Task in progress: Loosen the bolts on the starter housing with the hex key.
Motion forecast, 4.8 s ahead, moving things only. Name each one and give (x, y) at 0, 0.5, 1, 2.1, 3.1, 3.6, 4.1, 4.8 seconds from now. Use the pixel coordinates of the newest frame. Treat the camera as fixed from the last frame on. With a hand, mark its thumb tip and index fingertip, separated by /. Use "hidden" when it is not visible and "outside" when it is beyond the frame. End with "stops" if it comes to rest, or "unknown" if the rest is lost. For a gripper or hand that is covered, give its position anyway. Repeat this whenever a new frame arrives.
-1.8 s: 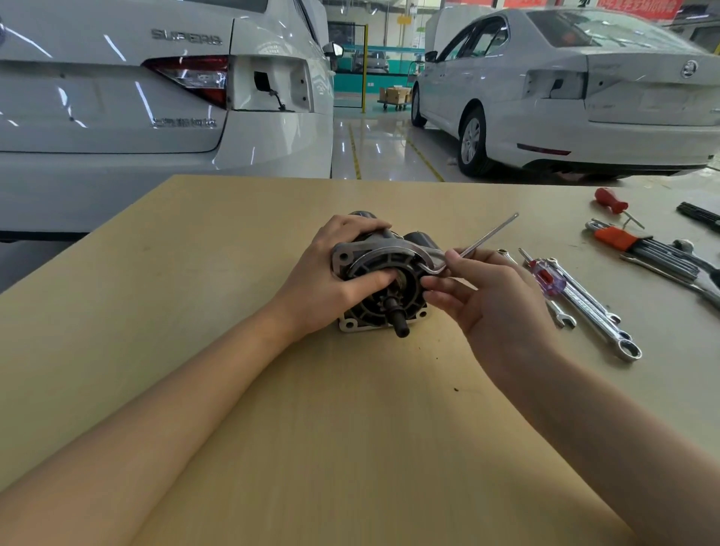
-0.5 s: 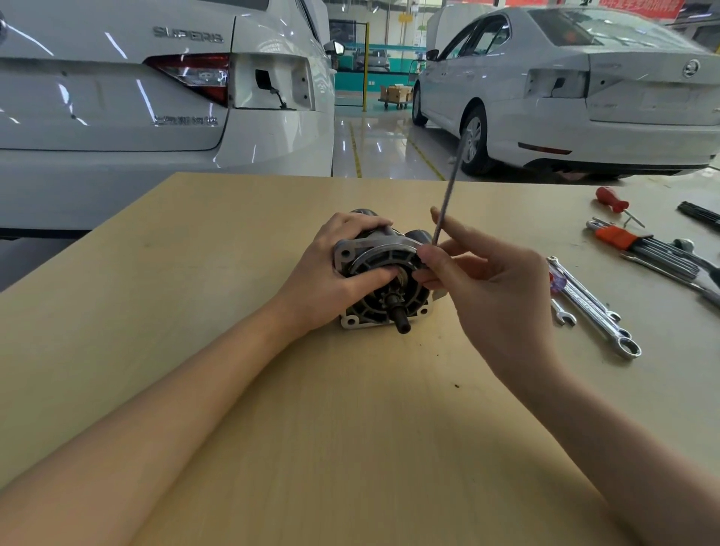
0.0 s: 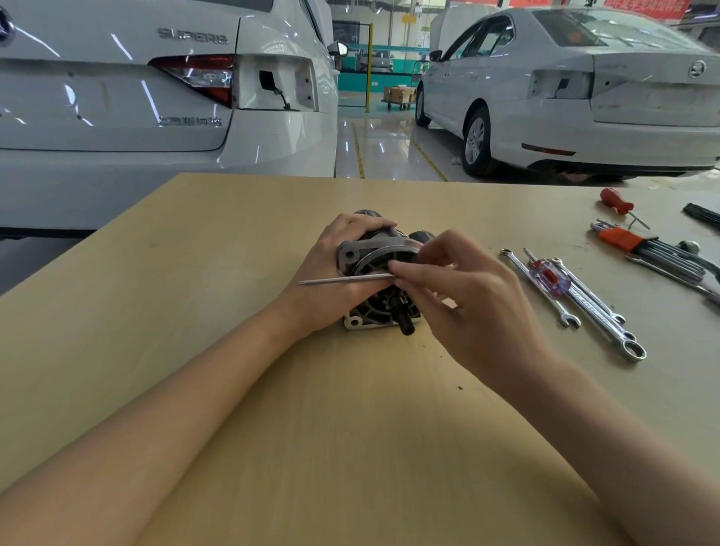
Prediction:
silver L-shaped hex key: (360, 278) (481, 240) (482, 241) (356, 254) (485, 240) (437, 202) (374, 234) (477, 238)
left hand: (400, 273)/(395, 227) (399, 272)/(397, 228) (401, 273)/(393, 222) (410, 276)/(391, 222) (414, 266)/(397, 227) (407, 263)/(399, 226) stops
right hand: (407, 272)/(392, 259) (454, 253)/(455, 251) (450, 249)/(458, 251) (407, 264)/(387, 238) (443, 253)/(454, 253) (424, 245)/(428, 235) (415, 255)/(402, 245) (445, 253)/(451, 249)

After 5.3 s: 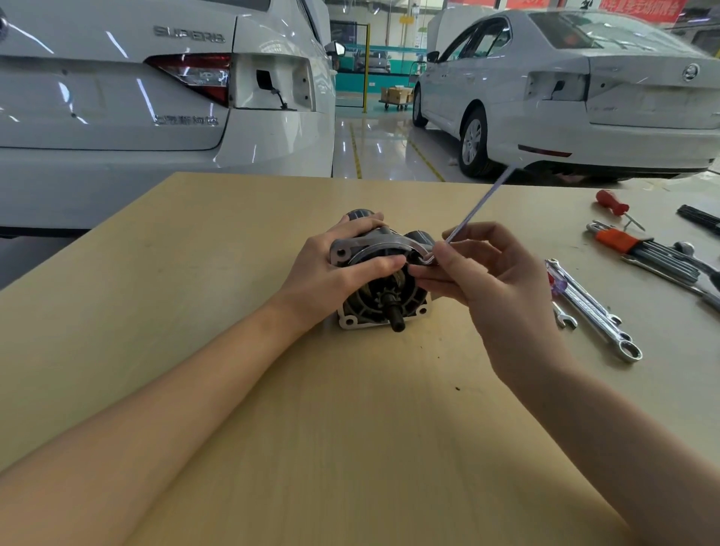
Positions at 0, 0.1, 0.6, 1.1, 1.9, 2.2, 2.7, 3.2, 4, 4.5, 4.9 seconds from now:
silver L-shaped hex key: (467, 220) (450, 205) (372, 233) (473, 243) (354, 261) (456, 214) (474, 232) (383, 223) (474, 241) (471, 222) (369, 233)
right hand: (437, 244)/(445, 241) (428, 243)/(433, 235) (413, 255)/(402, 249) (441, 255)/(447, 251) (409, 268)/(393, 253) (436, 248)/(437, 248) (443, 246)/(447, 248) (411, 261)/(402, 247) (442, 255)/(447, 250) (441, 244)/(451, 249) (405, 266)/(398, 245)

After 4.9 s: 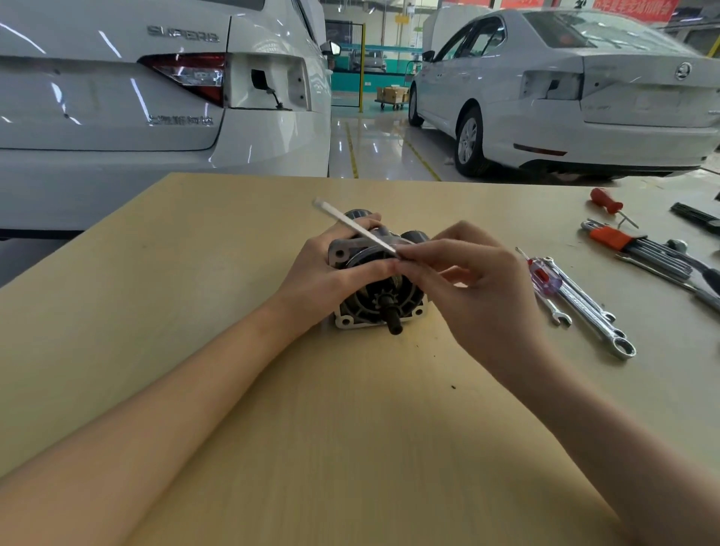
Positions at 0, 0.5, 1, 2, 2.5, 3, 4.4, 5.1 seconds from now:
silver L-shaped hex key: (364, 232) (465, 208) (473, 235) (368, 235) (468, 245) (473, 246) (366, 227) (474, 247)
right hand: (400, 265)/(393, 244) (450, 239)/(448, 238) (434, 248)/(447, 249) (399, 267)/(394, 260) (431, 258)/(443, 254) (431, 255)/(441, 249) (395, 260)/(391, 228) (433, 249)/(445, 249)

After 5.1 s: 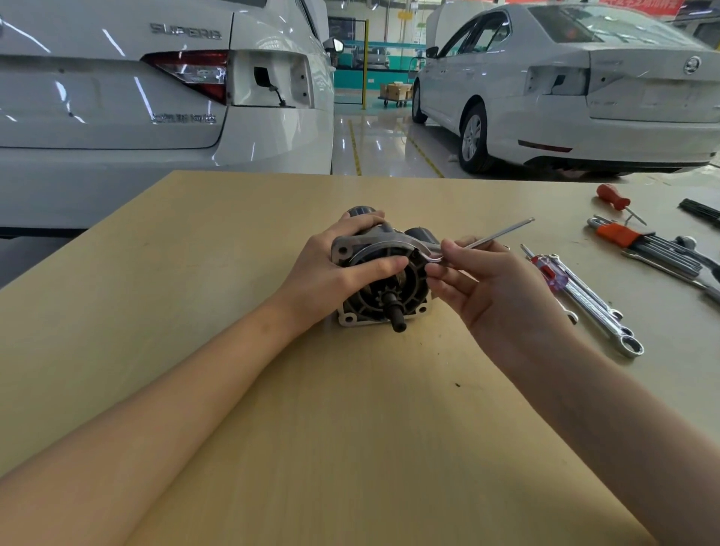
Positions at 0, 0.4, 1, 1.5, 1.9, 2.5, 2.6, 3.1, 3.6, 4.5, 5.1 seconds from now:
silver L-shaped hex key: (478, 243) (477, 243) (477, 247) (453, 218) (357, 269) (471, 224) (472, 225) (432, 195) (367, 229) (468, 216) (389, 212)
right hand: (437, 246)/(449, 246) (434, 246)/(445, 242) (433, 248)/(446, 247) (419, 245)/(428, 205) (399, 270)/(391, 243) (442, 236)/(451, 242) (442, 239)/(452, 244) (410, 243)/(418, 240) (407, 254)/(400, 242) (425, 240)/(436, 245) (409, 255)/(402, 246)

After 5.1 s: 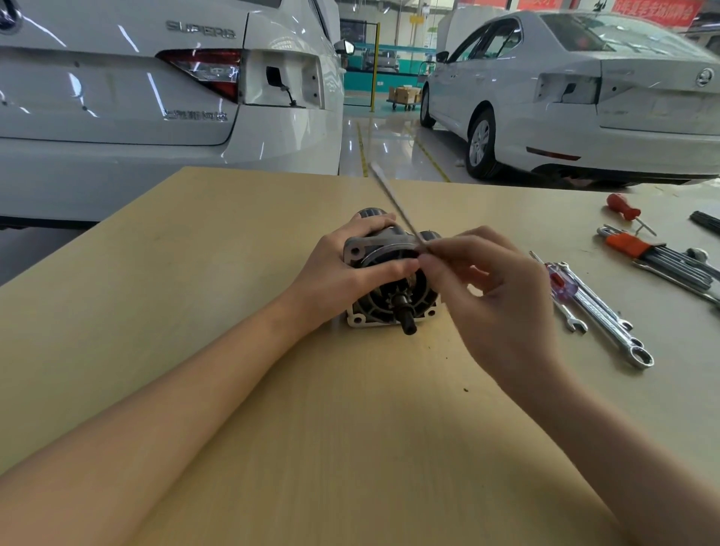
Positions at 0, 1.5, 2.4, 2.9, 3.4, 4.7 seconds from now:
silver L-shaped hex key: (403, 214) (487, 238) (480, 223) (472, 210) (372, 239) (486, 246)
right hand: (421, 258)/(414, 249) (471, 235)/(465, 245) (465, 227)/(463, 235) (445, 237)/(459, 200) (421, 262)/(402, 234) (456, 256)/(467, 248)

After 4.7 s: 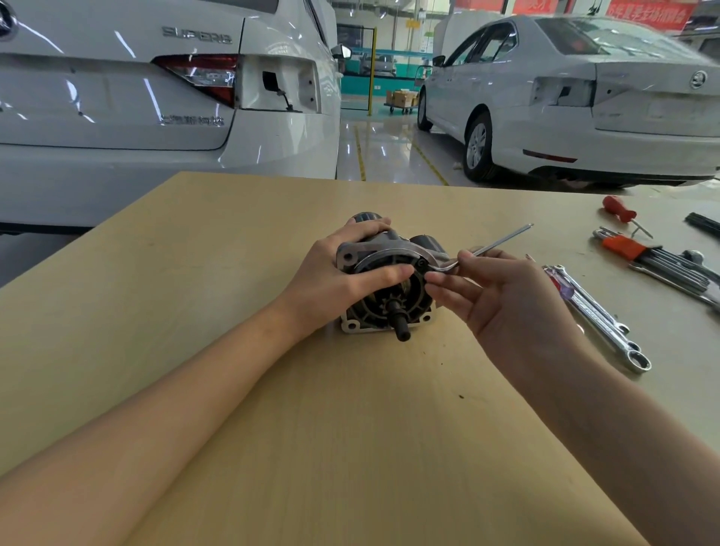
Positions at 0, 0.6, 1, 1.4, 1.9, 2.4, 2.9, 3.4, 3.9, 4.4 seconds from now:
silver L-shaped hex key: (481, 251) (478, 277) (476, 275) (476, 280) (478, 273) (476, 273) (484, 277) (486, 263) (356, 277) (467, 243)
right hand: (451, 261)/(462, 253) (439, 276)/(440, 258) (438, 272)/(444, 258) (437, 277)/(445, 265) (442, 274)/(448, 259) (439, 273)/(439, 266) (441, 282)/(451, 272) (446, 254)/(457, 258) (404, 278)/(390, 246) (454, 257)/(449, 239)

